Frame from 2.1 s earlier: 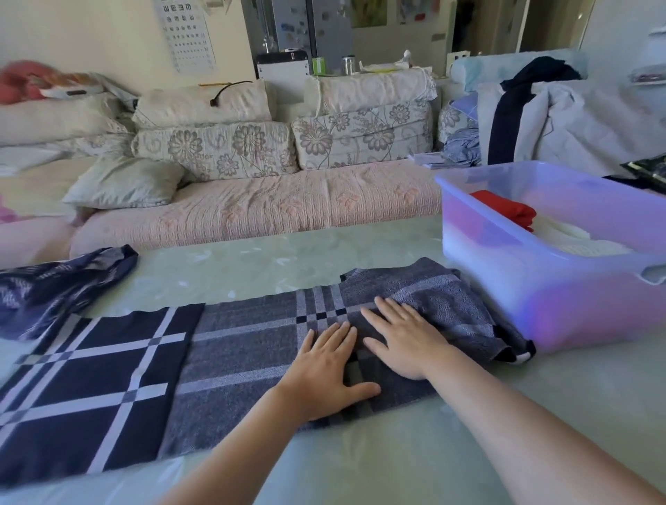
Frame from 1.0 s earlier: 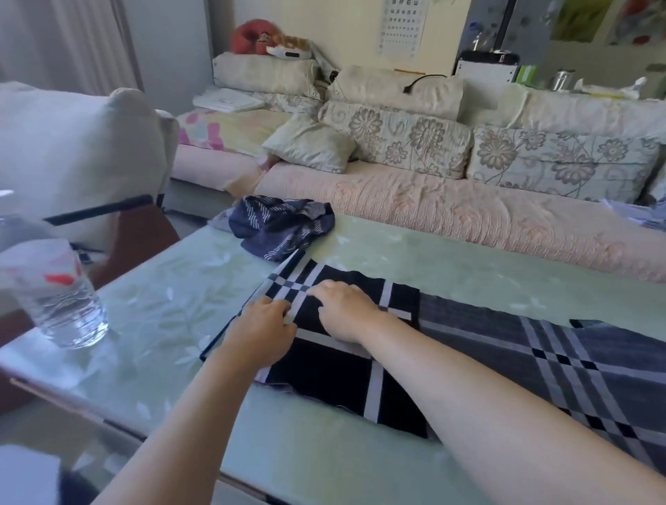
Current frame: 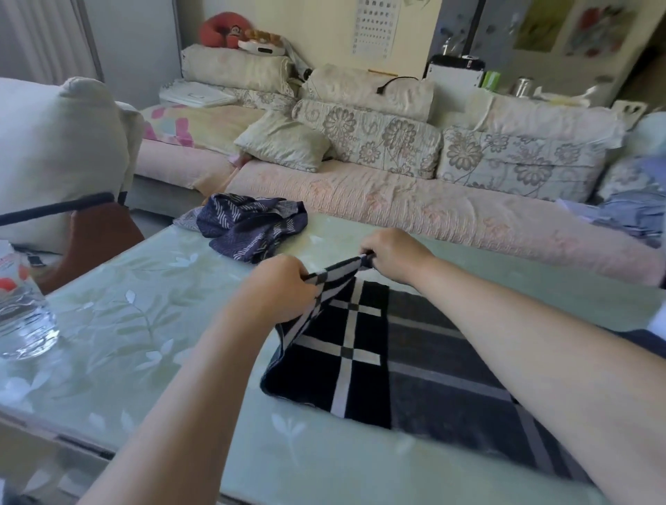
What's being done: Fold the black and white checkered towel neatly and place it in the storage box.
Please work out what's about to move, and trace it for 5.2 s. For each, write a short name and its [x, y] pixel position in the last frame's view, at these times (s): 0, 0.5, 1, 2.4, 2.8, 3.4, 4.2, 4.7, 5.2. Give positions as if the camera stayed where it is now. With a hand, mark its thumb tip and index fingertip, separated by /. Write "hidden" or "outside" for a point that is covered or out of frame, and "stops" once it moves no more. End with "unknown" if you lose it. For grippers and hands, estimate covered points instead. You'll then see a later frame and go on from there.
black, white and grey checkered towel: [427, 364] [515, 388] [543, 390] [447, 354] [421, 357] [407, 356] [458, 379] [478, 378] [432, 356]
left hand: [309, 283]/[306, 288] [523, 302]/[512, 313] [507, 382]/[506, 358] [355, 342]/[322, 330] [330, 332]/[329, 312] [540, 386]/[545, 390] [584, 416]/[608, 437] [640, 401]/[665, 390] [571, 384]/[584, 403]
right hand: [378, 257]/[365, 262] [539, 277]/[524, 279] [575, 372]/[558, 355] [395, 376]/[398, 341] [352, 365]/[354, 334] [663, 399]/[633, 398] outside [665, 394]/outside [633, 387]/[639, 372]

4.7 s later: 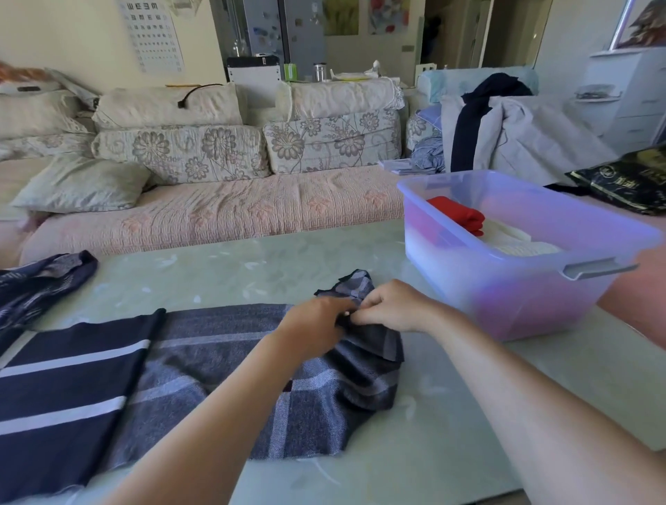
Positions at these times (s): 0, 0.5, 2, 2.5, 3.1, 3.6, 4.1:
black, white and grey checkered towel: [203, 375] [171, 371] [195, 361] [218, 355] [232, 364] [204, 378] [192, 376]
left hand: [346, 328]/[363, 311] [292, 340]/[311, 350] [331, 326]/[337, 331] [333, 268]/[338, 259] [354, 328]/[359, 326] [366, 392]/[364, 350] [335, 395]/[319, 345]
right hand: [352, 317]/[365, 324] [354, 317]/[369, 300] [374, 330]/[367, 328] [408, 270]/[404, 281] [399, 330]/[392, 339] [393, 336]/[387, 334] [349, 346]/[352, 312]

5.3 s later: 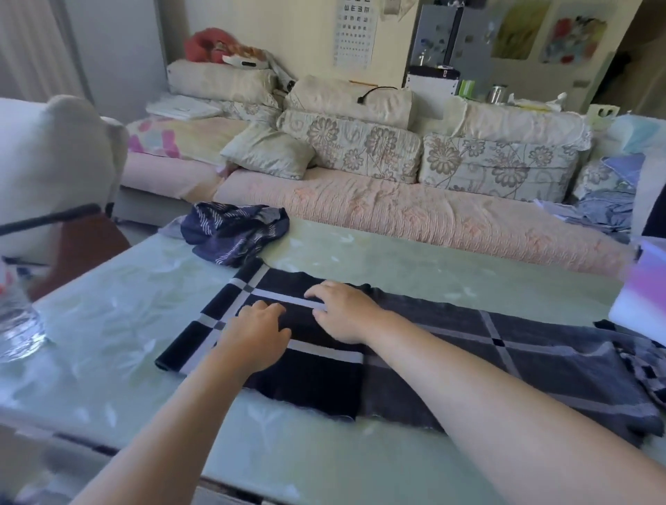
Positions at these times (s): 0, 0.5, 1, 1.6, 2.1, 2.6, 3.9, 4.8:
black, white and grey checkered towel: [416, 354] [310, 362] [390, 354] [496, 379] [494, 367] [480, 373] [339, 331] [360, 330]
left hand: [291, 325]/[283, 302] [194, 326]/[194, 327] [266, 290]/[268, 298] [513, 305]/[501, 287] [452, 380]/[440, 341] [434, 373]/[421, 342] [328, 318]/[321, 310] [453, 320]/[466, 318]
right hand: [315, 306]/[305, 295] [242, 280]/[217, 277] [325, 253]/[322, 259] [526, 287]/[499, 277] [537, 373]/[529, 345] [534, 376]/[519, 349] [358, 339]/[356, 312] [558, 295]/[559, 298]

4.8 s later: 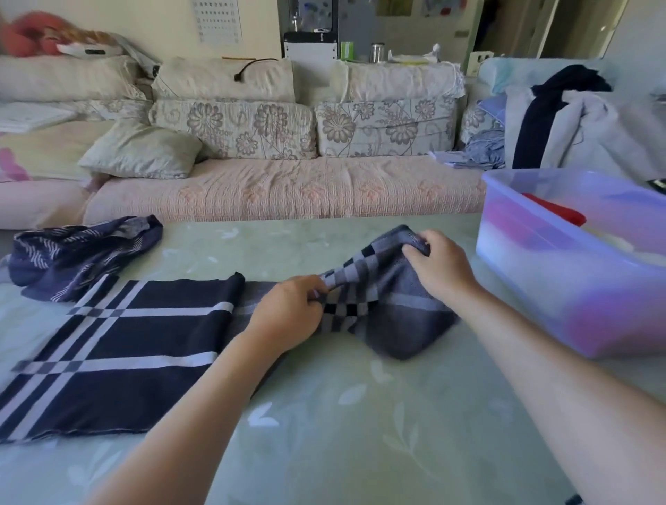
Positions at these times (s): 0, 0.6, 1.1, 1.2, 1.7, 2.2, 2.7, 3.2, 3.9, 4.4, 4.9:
black, white and grey checkered towel: [229, 333] [251, 344] [272, 353] [271, 347] [289, 347] [284, 351] [287, 344] [307, 345] [321, 343] [351, 329] [316, 353]
left hand: [311, 299]/[325, 293] [366, 379]/[360, 366] [398, 374]/[395, 382] [388, 354]/[391, 363] [408, 306]/[425, 281] [374, 321]/[397, 320] [396, 314]/[410, 320] [406, 276]/[422, 262] [457, 310]/[453, 293] [477, 299]/[499, 299] [378, 255]/[379, 260]
right hand: [408, 247]/[411, 250] [405, 387]/[407, 363] [436, 335]/[438, 343] [449, 310]/[447, 311] [459, 312]/[444, 313] [424, 335]/[430, 333] [441, 352]/[443, 342] [507, 300]/[502, 283] [496, 325]/[487, 307] [522, 342]/[517, 317] [433, 316]/[437, 314]

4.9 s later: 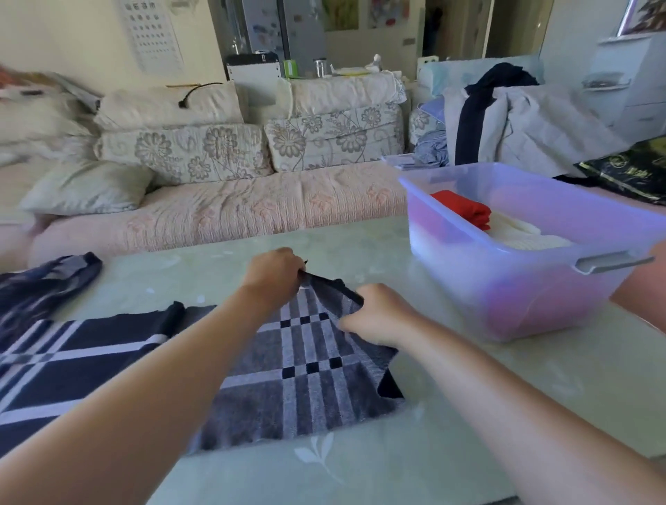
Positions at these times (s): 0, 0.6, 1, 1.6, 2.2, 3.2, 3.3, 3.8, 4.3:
black, white and grey checkered towel: [229, 375] [126, 396] [116, 402] [193, 403] [203, 408] [189, 401] [175, 403] [185, 398] [188, 396]
left hand: [294, 268]/[299, 273] [145, 349]/[162, 312] [182, 379]/[179, 342] [224, 331]/[229, 319] [230, 310]/[237, 309] [236, 316]/[245, 312] [226, 337]/[230, 331] [190, 392]/[177, 401] [193, 396]/[195, 364]
right hand: [340, 322]/[346, 320] [142, 395]/[145, 376] [226, 375]/[235, 341] [297, 318]/[294, 322] [320, 296]/[323, 293] [275, 321]/[272, 309] [253, 348]/[254, 322] [224, 377]/[230, 343] [210, 380]/[210, 344]

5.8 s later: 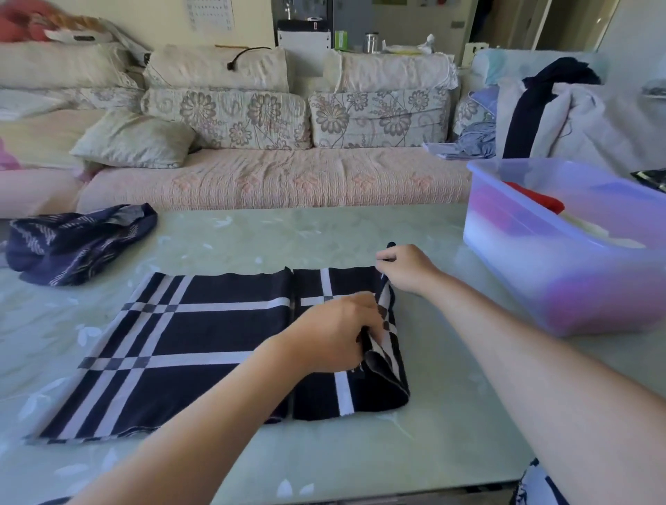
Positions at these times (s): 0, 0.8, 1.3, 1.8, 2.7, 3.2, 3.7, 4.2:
black, white and grey checkered towel: [239, 349] [212, 352] [250, 342] [267, 345] [302, 342] [308, 345] [300, 336] [305, 343]
left hand: [356, 341]/[380, 343] [143, 355]/[187, 347] [234, 353]/[248, 330] [246, 354]/[244, 329] [220, 302]/[246, 305] [269, 364]/[276, 342] [239, 386]/[256, 347] [247, 308]/[232, 317]
right hand: [385, 265]/[388, 263] [227, 302]/[225, 284] [290, 299]/[290, 277] [286, 335]/[289, 305] [369, 302]/[342, 300] [323, 380]/[312, 334] [320, 407]/[322, 381] [357, 324]/[359, 337]

